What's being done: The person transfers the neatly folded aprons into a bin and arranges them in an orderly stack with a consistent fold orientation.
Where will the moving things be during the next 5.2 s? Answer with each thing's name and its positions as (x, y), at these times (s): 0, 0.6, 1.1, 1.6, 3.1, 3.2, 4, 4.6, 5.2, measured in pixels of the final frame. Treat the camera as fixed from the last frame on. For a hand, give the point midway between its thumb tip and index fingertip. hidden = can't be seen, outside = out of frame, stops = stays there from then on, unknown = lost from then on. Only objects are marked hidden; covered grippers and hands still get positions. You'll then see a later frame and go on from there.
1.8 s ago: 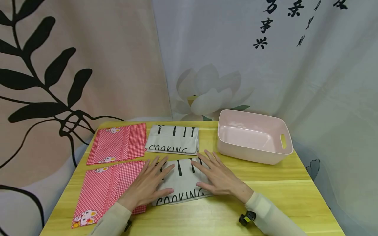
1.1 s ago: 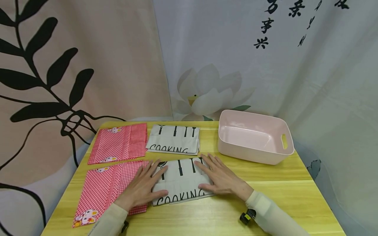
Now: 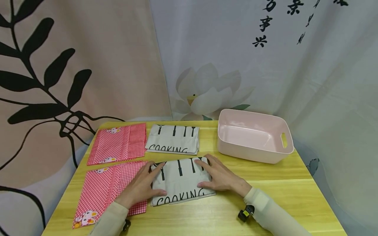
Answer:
folded white apron with COOKING print: (182, 180) (182, 181) (182, 183) (182, 184) (178, 175) (178, 174) (185, 162) (201, 151) (218, 144)
left hand: (162, 177) (162, 175) (162, 176) (161, 181) (158, 169) (157, 168) (164, 155) (180, 143) (196, 135)
right hand: (193, 172) (193, 170) (194, 169) (196, 167) (194, 164) (194, 163) (204, 153) (220, 144) (237, 139)

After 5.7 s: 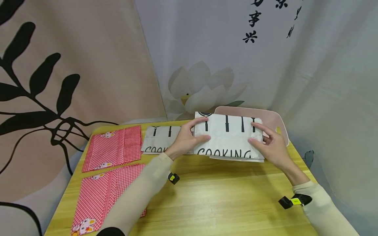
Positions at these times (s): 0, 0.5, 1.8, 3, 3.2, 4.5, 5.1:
folded white apron with COOKING print: (228, 136) (239, 132) (250, 123) (249, 125) (250, 127) (245, 133) (245, 133)
left hand: (206, 128) (216, 123) (230, 114) (228, 115) (228, 115) (231, 118) (229, 120)
right hand: (246, 132) (255, 128) (267, 119) (264, 120) (265, 122) (258, 121) (256, 123)

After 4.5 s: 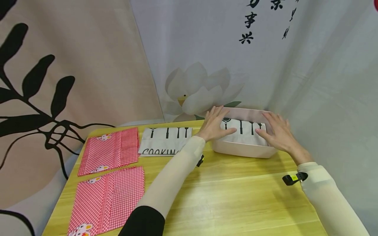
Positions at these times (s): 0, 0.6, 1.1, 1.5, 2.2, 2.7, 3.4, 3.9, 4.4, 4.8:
left hand: (229, 119) (227, 120) (220, 124) (210, 125) (196, 130) (185, 133) (169, 138) (158, 139) (151, 141) (150, 140)
right hand: (255, 121) (253, 123) (250, 125) (244, 126) (232, 128) (220, 130) (206, 131) unknown

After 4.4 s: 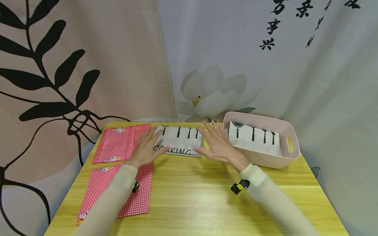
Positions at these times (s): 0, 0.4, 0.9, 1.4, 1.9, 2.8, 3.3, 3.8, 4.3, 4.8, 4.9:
folded white apron with COOKING print: (178, 141) (178, 141) (178, 141) (178, 140) (178, 140) (177, 140) (178, 141) (176, 143) (177, 146) stops
right hand: (192, 137) (185, 140) (186, 140) (186, 139) (186, 139) (186, 140) (186, 141) (186, 141) (186, 141) stops

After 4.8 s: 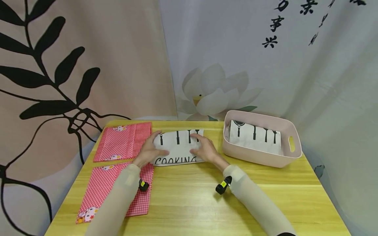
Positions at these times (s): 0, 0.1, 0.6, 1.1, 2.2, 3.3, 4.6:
folded white apron with COOKING print: (178, 147) (178, 148) (176, 150) (175, 152) (190, 147) (219, 140) (247, 137)
left hand: (161, 141) (161, 142) (157, 144) (155, 147) (170, 142) (199, 132) (225, 125)
right hand: (187, 142) (186, 143) (186, 143) (187, 143) (206, 139) (237, 135) (265, 132)

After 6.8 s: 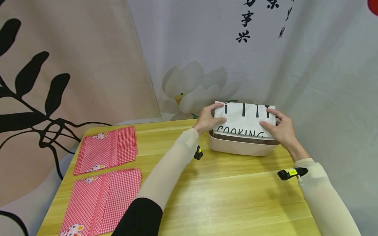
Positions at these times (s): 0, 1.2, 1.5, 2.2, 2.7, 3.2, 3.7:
folded white apron with COOKING print: (244, 121) (243, 126) (241, 130) stops
left hand: (221, 112) (221, 119) (223, 120) (228, 121) (230, 122) (227, 121) (219, 123)
right hand: (259, 115) (258, 122) (257, 123) (252, 122) (251, 121) (251, 121) (244, 123)

